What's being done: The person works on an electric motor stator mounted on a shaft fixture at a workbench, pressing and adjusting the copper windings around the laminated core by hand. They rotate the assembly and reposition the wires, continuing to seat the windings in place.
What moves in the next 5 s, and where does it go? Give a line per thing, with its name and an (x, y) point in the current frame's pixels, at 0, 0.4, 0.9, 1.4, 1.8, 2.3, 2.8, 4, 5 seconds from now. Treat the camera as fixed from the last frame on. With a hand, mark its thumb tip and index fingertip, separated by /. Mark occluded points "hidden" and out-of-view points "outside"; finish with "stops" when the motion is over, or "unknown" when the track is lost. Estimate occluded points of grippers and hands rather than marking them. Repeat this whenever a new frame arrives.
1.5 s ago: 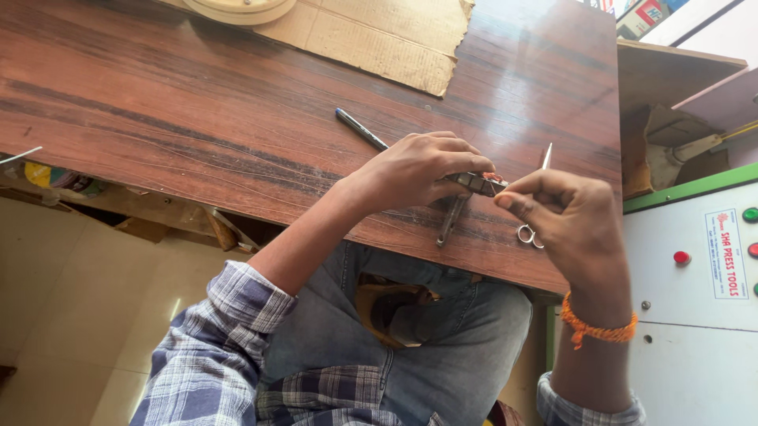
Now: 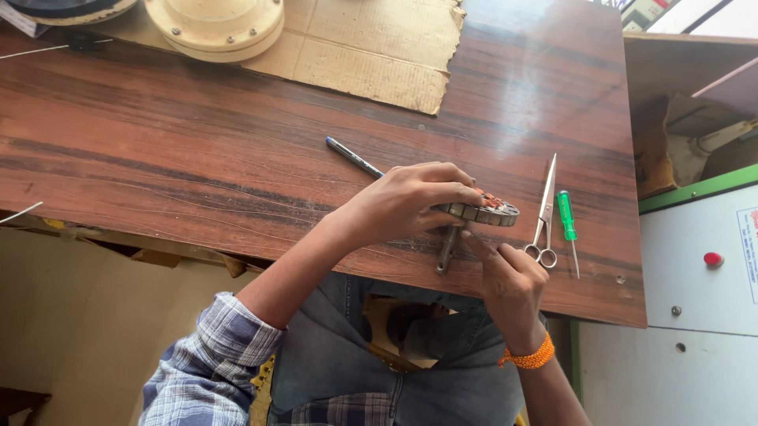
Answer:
motor stator with copper windings on a shaft: (476, 209) (473, 214) (451, 208) (445, 205) (442, 208) (446, 213) (445, 216) (450, 210) (454, 205)
left hand: (457, 225)/(487, 197) (450, 228)/(480, 192) (423, 225)/(448, 190) (416, 237)/(439, 192) (416, 232)/(436, 197) (415, 231)/(440, 203) (406, 234)/(434, 206) (414, 227)/(443, 199) (427, 221)/(447, 195)
right hand: (489, 254)/(470, 229) (490, 258)/(468, 236) (467, 260)/(461, 236) (461, 258)/(450, 233) (461, 264)/(450, 241) (465, 274)/(451, 248) (465, 271)/(451, 251) (448, 259)/(449, 249) (452, 255)/(454, 246)

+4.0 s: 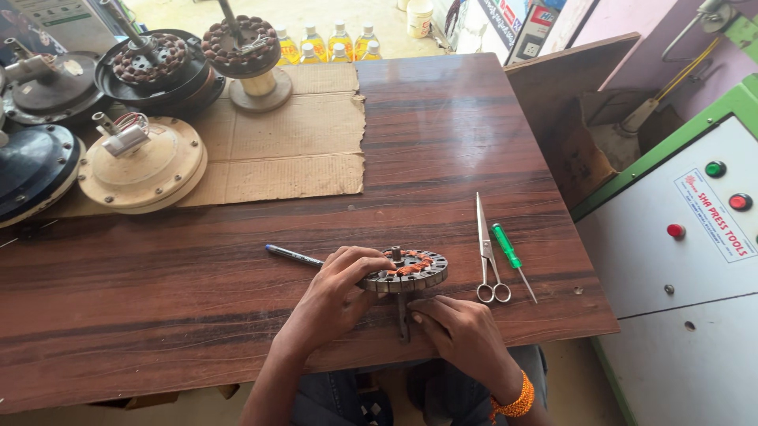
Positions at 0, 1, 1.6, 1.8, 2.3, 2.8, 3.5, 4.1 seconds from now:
left hand: (374, 298)/(389, 265) (383, 289)/(392, 260) (386, 285)/(392, 256) (388, 284)/(393, 254) (384, 287)/(393, 258) (379, 284)/(389, 254) (378, 288)/(389, 258) (381, 296)/(390, 264)

